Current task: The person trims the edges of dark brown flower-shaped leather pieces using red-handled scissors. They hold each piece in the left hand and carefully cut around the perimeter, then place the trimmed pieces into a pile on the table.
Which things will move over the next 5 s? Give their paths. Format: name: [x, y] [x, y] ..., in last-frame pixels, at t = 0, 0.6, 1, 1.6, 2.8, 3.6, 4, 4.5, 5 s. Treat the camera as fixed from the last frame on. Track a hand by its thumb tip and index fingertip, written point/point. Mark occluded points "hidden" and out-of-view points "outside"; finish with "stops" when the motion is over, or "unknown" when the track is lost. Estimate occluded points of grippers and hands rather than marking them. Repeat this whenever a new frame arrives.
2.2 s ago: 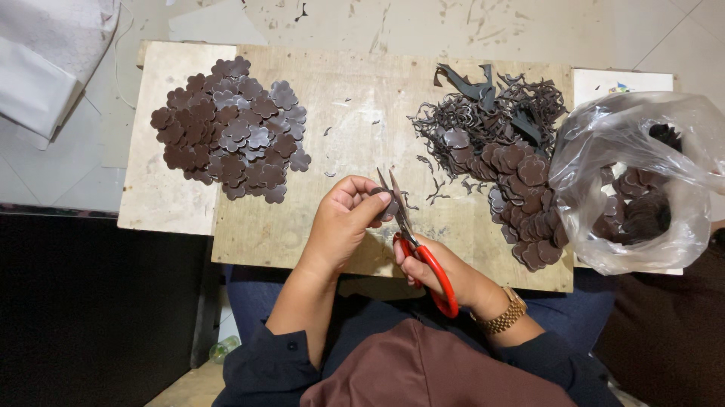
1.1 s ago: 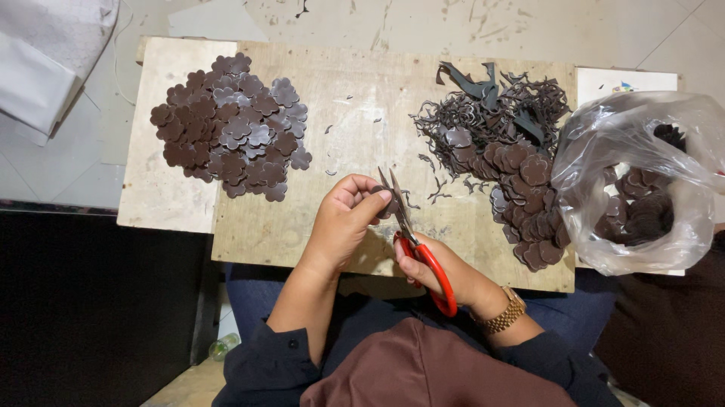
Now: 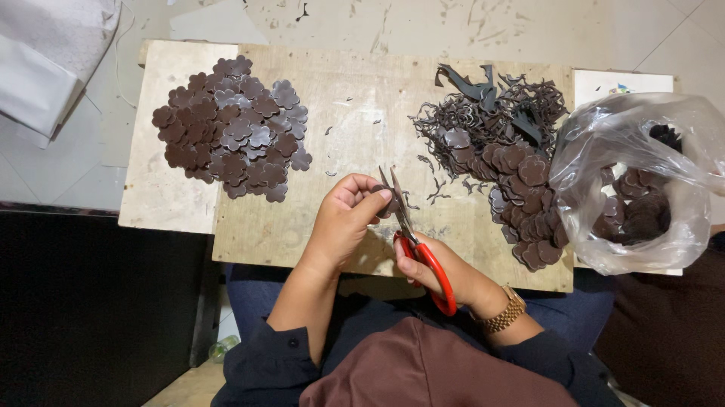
left hand: [384, 194]/[382, 190] [383, 194]/[381, 190] [383, 195]/[382, 191] [383, 196]/[382, 193] [386, 199]/[382, 190] [384, 201]/[372, 192] [384, 204]/[369, 192] [383, 203]/[366, 193] [395, 207]/[378, 194]
right hand: [399, 263]/[400, 262] [398, 263]/[399, 263] [397, 263]/[400, 263] [396, 265]/[400, 265] [419, 261]/[401, 267] [437, 269]/[417, 270] [437, 275]/[410, 271] [434, 276]/[419, 272] [439, 272]/[409, 269]

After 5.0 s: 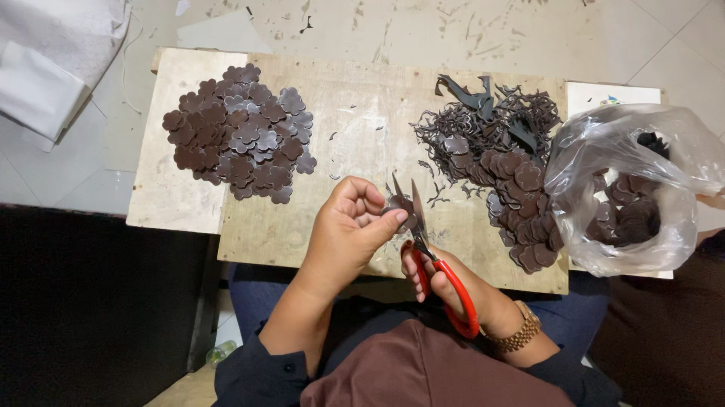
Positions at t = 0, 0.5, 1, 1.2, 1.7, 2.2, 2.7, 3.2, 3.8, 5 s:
dark brown flower-shaped leather piece: [400, 213] [405, 214] [404, 211] [409, 214] [409, 213] [382, 207] [378, 210] [379, 210] [381, 210] [386, 208]
left hand: [398, 215]/[381, 202] [401, 214]/[394, 200] [399, 208]/[390, 197] [405, 211]/[396, 197] [407, 213]/[397, 204] [383, 202]/[383, 191] [384, 209]/[373, 189] [389, 212]/[373, 191] [387, 210]/[375, 194] [390, 210]/[376, 187]
right hand: [442, 278]/[411, 276] [443, 275]/[419, 277] [438, 265]/[416, 276] [435, 259]/[420, 273] [432, 258]/[419, 270] [433, 253]/[416, 263] [420, 272]/[407, 278] [418, 265]/[414, 279] [428, 256]/[423, 274] [420, 276]/[407, 279]

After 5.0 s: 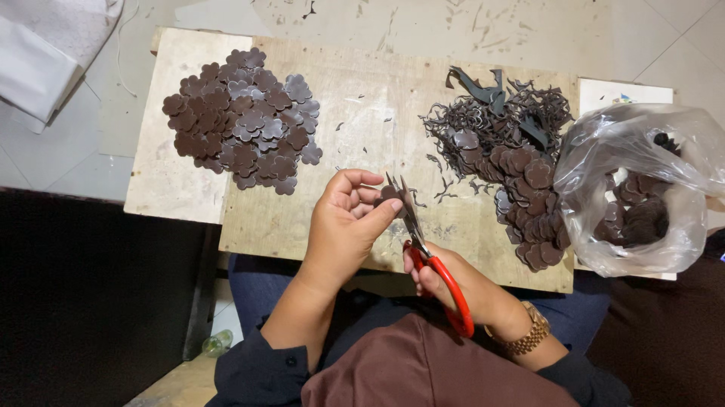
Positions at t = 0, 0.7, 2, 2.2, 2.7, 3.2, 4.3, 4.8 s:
red-handled scissors: [421, 249] [422, 247] [419, 248] [418, 247] [424, 249] [428, 243] [424, 238] [429, 235]
dark brown flower-shaped leather piece: [391, 201] [391, 202] [388, 207] [388, 207] [398, 208] [412, 210] [400, 198] [412, 202]
left hand: [395, 204]/[381, 180] [394, 204]/[380, 183] [385, 203]/[387, 207] [384, 202]/[386, 206] [396, 208]/[398, 212] [410, 209]/[407, 207] [400, 199]/[401, 196] [412, 202]/[409, 200]
right hand: [423, 271]/[409, 273] [426, 261]/[413, 275] [425, 266]/[415, 277] [424, 264]/[411, 274] [430, 270]/[412, 275] [435, 265]/[414, 278] [435, 255]/[405, 266] [444, 253]/[403, 260]

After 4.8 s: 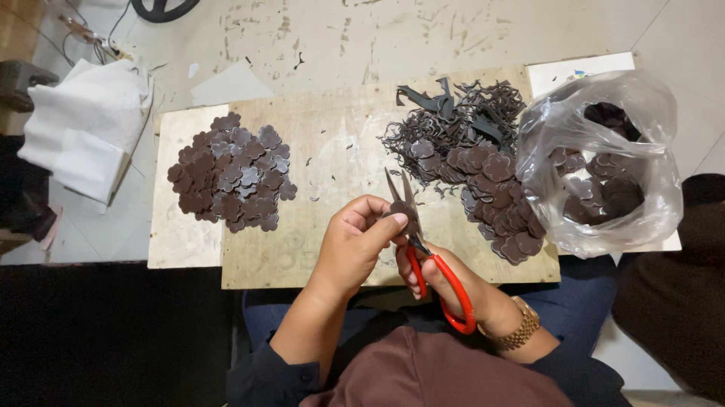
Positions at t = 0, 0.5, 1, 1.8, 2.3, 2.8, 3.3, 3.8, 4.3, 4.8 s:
red-handled scissors: [419, 245] [423, 247] [425, 249] [431, 241] [470, 235] [481, 239] [458, 221] [420, 199] [402, 193] [402, 185]
dark brown flower-shaped leather piece: [400, 217] [404, 218] [399, 222] [388, 213] [271, 162] hidden hidden hidden hidden hidden
left hand: [399, 217]/[398, 215] [400, 216]/[400, 215] [395, 220]/[395, 216] [387, 219]/[391, 209] [276, 168]/[268, 160] [406, 254]/[349, 208] [419, 220]/[381, 180] [402, 198]/[373, 161] [396, 181]/[365, 148] [392, 177]/[364, 145]
right hand: [431, 261]/[404, 274] [432, 259]/[409, 269] [431, 265]/[425, 282] [431, 254]/[426, 272] [469, 244]/[459, 263] [474, 251]/[470, 262] [438, 230]/[440, 248] [403, 207]/[405, 218] [388, 205]/[391, 206] [389, 192]/[390, 200]

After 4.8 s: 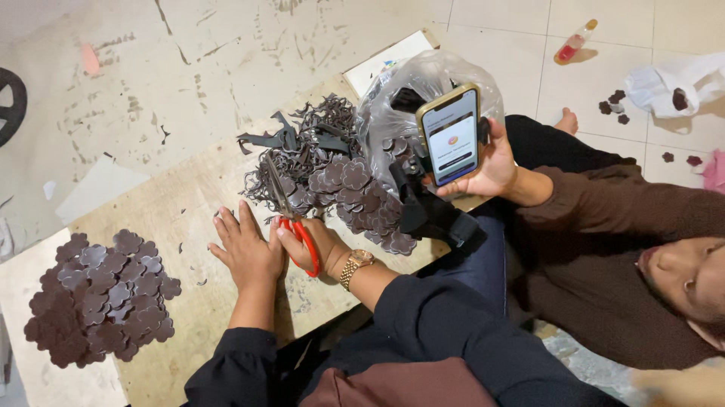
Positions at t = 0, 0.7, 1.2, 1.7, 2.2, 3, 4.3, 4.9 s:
red-handled scissors: [290, 218] [281, 219] [302, 221] [384, 217] [386, 205] [390, 206] [339, 238] [338, 279]
rough-edged brown leather flower blank: hidden hidden hidden hidden [301, 187] [323, 230] [265, 240] [262, 253]
left hand: [278, 215]/[239, 197] [272, 216]/[233, 196] [291, 199]/[242, 179] [317, 196]/[281, 169] [318, 172]/[306, 165] [330, 238]/[316, 223] [275, 237]/[271, 232] [283, 251]/[278, 252]
right hand: [279, 231]/[286, 237] [271, 235]/[274, 232] [292, 236]/[297, 238] [364, 222]/[368, 239] [363, 216]/[363, 223] [369, 213]/[369, 219] [330, 269]/[335, 260] [331, 318]/[325, 298]

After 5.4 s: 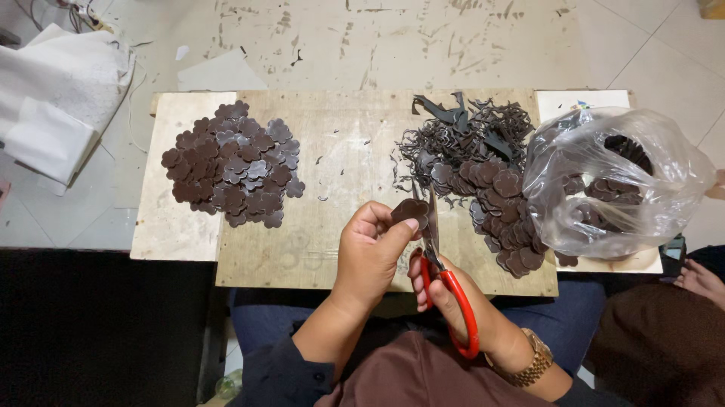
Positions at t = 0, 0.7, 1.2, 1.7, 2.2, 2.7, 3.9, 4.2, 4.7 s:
red-handled scissors: [436, 263] [436, 265] [436, 266] [436, 265] [434, 263] [459, 264] [445, 260] [430, 269] [429, 270]
rough-edged brown leather flower blank: [410, 216] [411, 221] [409, 219] [410, 218] [412, 214] [413, 246] [405, 222] [402, 221] [397, 224]
left hand: [410, 224]/[402, 224] [410, 227]/[399, 229] [407, 225]/[399, 227] [409, 225]/[397, 226] [405, 223]/[403, 214] [399, 246]/[401, 251] [398, 224]/[394, 215] [393, 224]/[391, 216] [393, 230]/[389, 220]
right hand: [435, 284]/[412, 277] [440, 283]/[414, 282] [442, 283]/[420, 290] [444, 290]/[416, 289] [444, 283]/[415, 289] [458, 286]/[429, 273] [422, 295]/[413, 279] [411, 308]/[405, 288] [416, 301]/[405, 286]

